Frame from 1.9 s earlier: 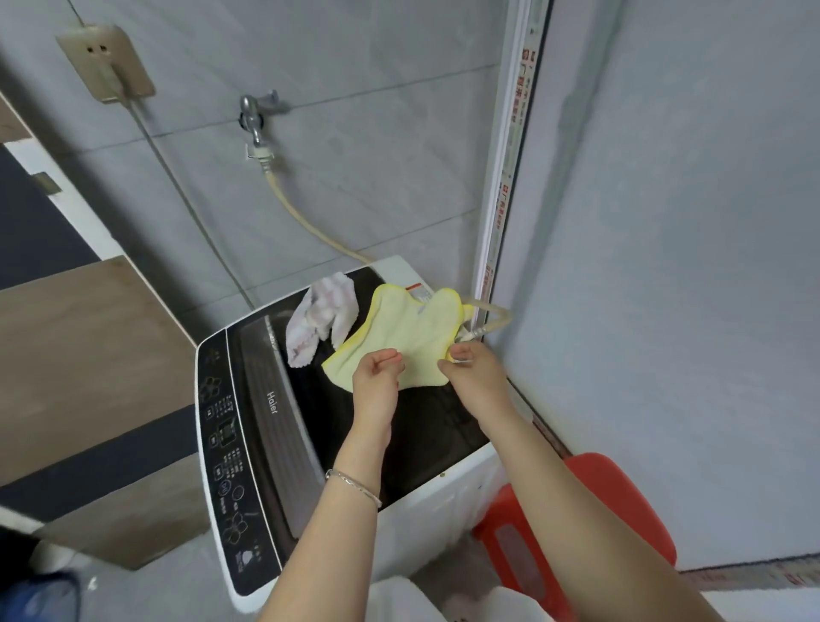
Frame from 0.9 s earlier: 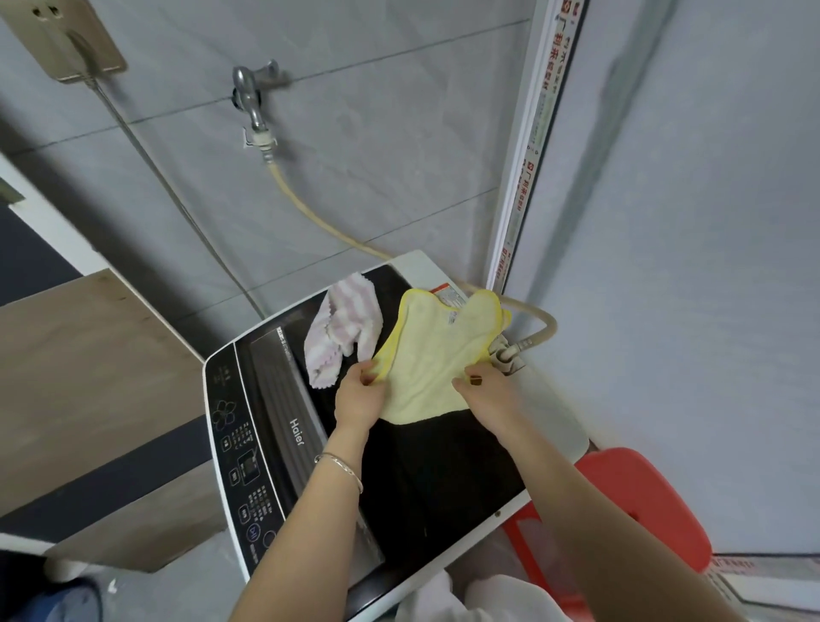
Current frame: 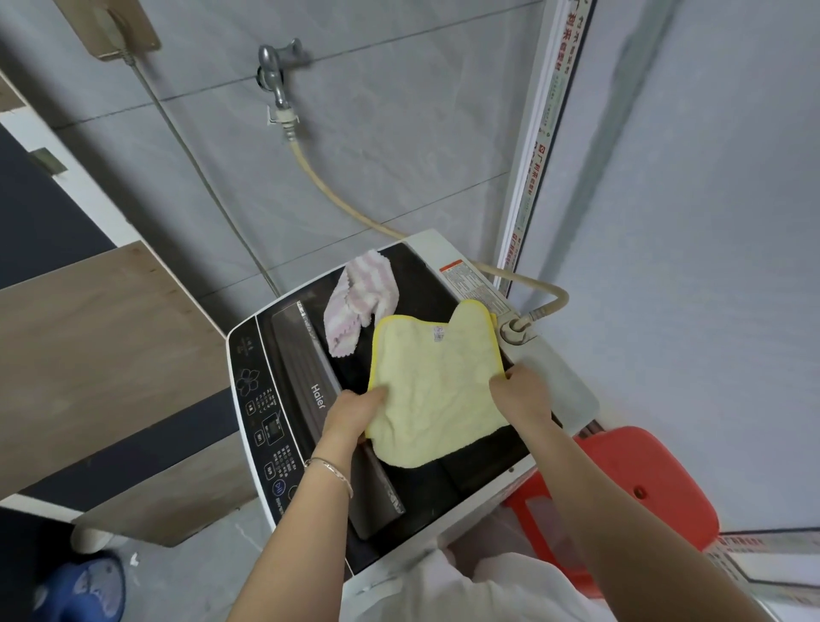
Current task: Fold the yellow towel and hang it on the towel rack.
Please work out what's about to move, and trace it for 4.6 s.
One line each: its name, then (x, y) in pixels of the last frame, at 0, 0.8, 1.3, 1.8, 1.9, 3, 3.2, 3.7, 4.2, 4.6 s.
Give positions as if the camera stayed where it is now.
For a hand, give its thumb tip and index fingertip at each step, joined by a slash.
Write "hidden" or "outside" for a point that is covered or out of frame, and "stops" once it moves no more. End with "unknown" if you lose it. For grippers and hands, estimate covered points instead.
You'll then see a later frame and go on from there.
yellow towel: (436, 386) (428, 379) (432, 391) (433, 391) (431, 392) (415, 407) (411, 406) (405, 394) (403, 396) (404, 402)
left hand: (387, 388)/(375, 402) (370, 371)/(370, 371) (388, 373)/(388, 380) (365, 373)/(363, 381) (358, 380)/(362, 385) (339, 370)/(334, 366) (329, 372)/(325, 367) (321, 371)/(318, 369) (347, 372)/(320, 383) (346, 414)/(338, 409)
right hand: (503, 384)/(503, 387) (488, 361)/(494, 380) (495, 377)/(496, 376) (503, 375)/(500, 380) (505, 370)/(500, 377) (442, 373)/(440, 376) (433, 341)/(433, 341) (444, 320)/(451, 315) (446, 364)/(474, 349) (453, 377)/(468, 372)

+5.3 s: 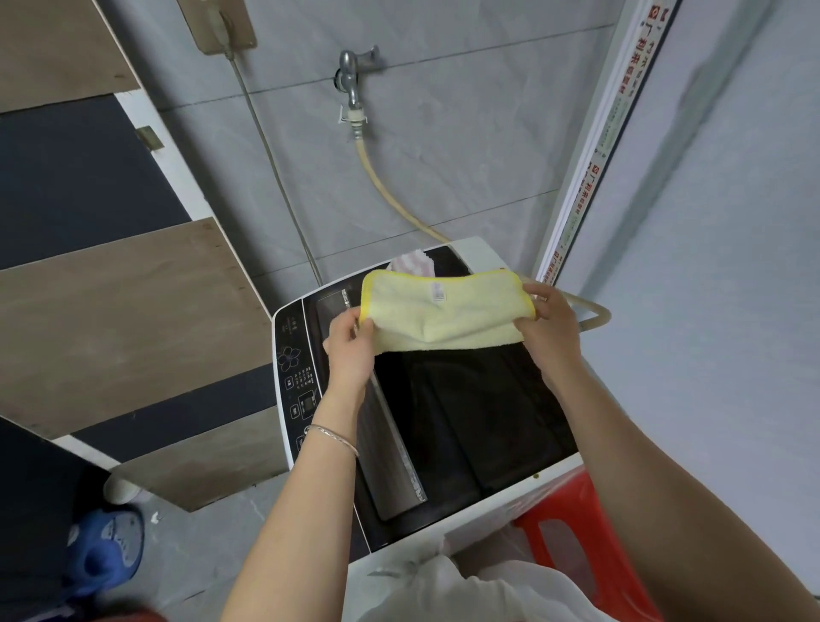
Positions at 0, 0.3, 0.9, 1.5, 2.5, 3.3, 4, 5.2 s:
yellow towel: (446, 312) (456, 376) (458, 382) (461, 383) (465, 388) (468, 375) (593, 410) hidden
left hand: (370, 323)/(383, 316) (386, 403)/(396, 399) (393, 398)/(402, 393) (395, 364)/(408, 370) (400, 367)/(384, 359) (421, 350)/(409, 356) (532, 347)/(536, 342) unknown
right hand: (519, 320)/(518, 288) (526, 387)/(528, 366) (507, 372)/(526, 363) (510, 372)/(515, 368) (524, 362)/(543, 365) (521, 360)/(526, 356) (681, 429)/(705, 431) unknown

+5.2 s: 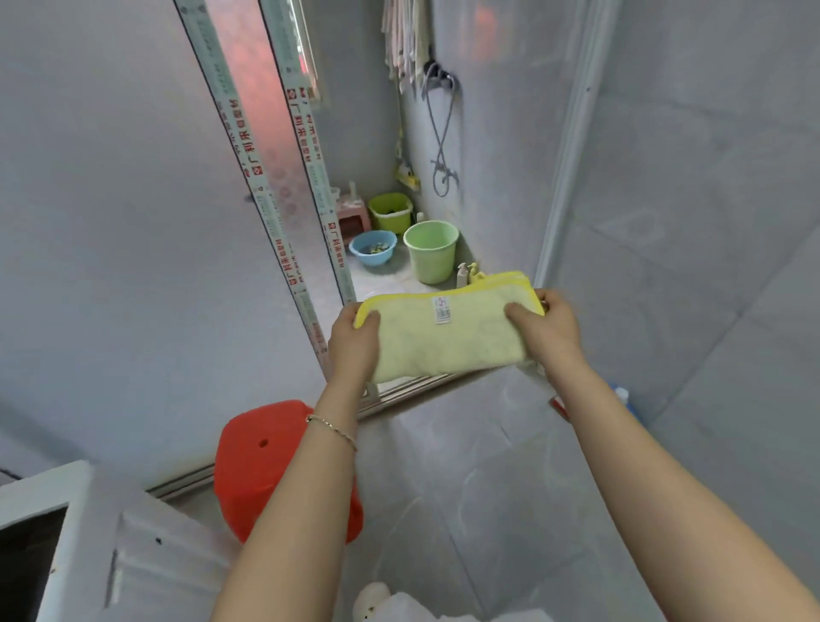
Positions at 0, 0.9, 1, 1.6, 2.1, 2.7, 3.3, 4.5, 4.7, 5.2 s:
yellow towel: (447, 330) (711, 186) (725, 168) outside outside outside outside outside outside outside
left hand: (372, 311)/(374, 302) (623, 172)/(625, 167) (642, 156)/(647, 150) (759, 45)/(761, 41) outside outside outside outside outside outside
right hand: (509, 303)/(517, 295) (797, 186)/(806, 174) (812, 166)/outside outside outside outside outside outside outside outside

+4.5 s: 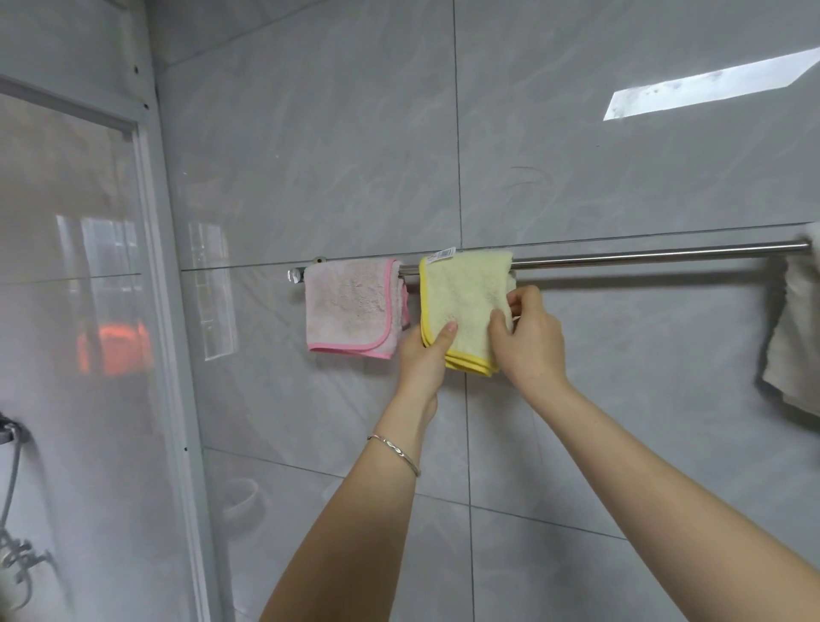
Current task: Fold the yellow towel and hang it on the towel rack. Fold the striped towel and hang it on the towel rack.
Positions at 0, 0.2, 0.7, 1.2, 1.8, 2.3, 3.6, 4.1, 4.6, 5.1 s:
yellow towel: (466, 305) (464, 305) (485, 310) (500, 322) hidden hidden hidden hidden hidden hidden
left hand: (453, 324)/(449, 311) (452, 327)/(441, 314) (441, 335)/(409, 325) (364, 441)/(345, 414) unknown
right hand: (498, 309)/(508, 302) (489, 309)/(506, 305) (491, 317)/(510, 298) (424, 411)/(437, 389) unknown

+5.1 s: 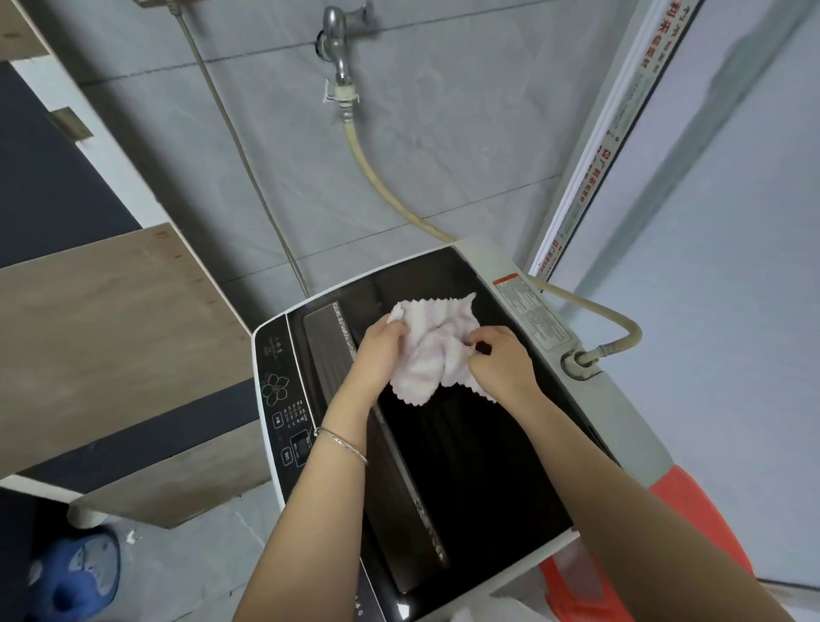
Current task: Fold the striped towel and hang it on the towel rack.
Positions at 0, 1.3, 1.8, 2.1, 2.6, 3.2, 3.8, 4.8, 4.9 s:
pink and white striped towel: (433, 346) (478, 358) (477, 396) (462, 349) (456, 341) (408, 333) (436, 341) (457, 317) (465, 306)
left hand: (402, 331)/(409, 335) (436, 370)/(447, 353) (491, 380)/(505, 373) (468, 331)/(491, 315) (407, 320)/(408, 315) (415, 308)/(411, 308) (428, 298)/(438, 304) (400, 273)/(389, 283) (405, 278)/(398, 282)
right hand: (473, 355)/(460, 343) (529, 295)/(531, 301) (483, 326)/(485, 298) (518, 304)/(505, 317) (521, 319)/(522, 324) (518, 314)/(533, 309) (494, 311)/(476, 336) (540, 290)/(552, 274) (549, 286)/(565, 269)

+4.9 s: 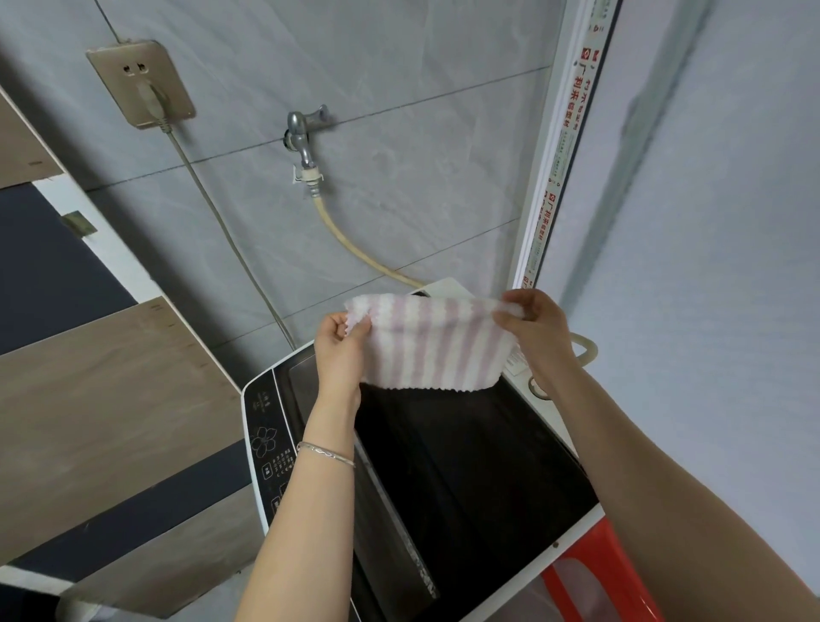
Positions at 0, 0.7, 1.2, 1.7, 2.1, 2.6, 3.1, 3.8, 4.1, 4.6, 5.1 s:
pink and white striped towel: (430, 341) (438, 413) (435, 396) (434, 411) (434, 406) (437, 412) (437, 414) (436, 408) (442, 399) (492, 401) (630, 471)
left hand: (366, 320)/(359, 324) (381, 413)/(375, 420) (365, 377)/(366, 377) (382, 401)/(362, 389) (399, 406)/(368, 384) (364, 390)/(362, 394) (377, 400)/(359, 378) (444, 402)/(436, 372) (444, 372)/(443, 370) (487, 359)/(488, 346) (641, 423)/(630, 395)
right hand: (492, 314)/(502, 298) (481, 411)/(503, 407) (485, 377)/(494, 367) (477, 396)/(516, 378) (465, 387)/(473, 358) (491, 375)/(487, 368) (484, 397)/(527, 371) (455, 373)/(452, 359) (481, 334)/(501, 323) (510, 362)/(514, 371) (681, 445)/(691, 424)

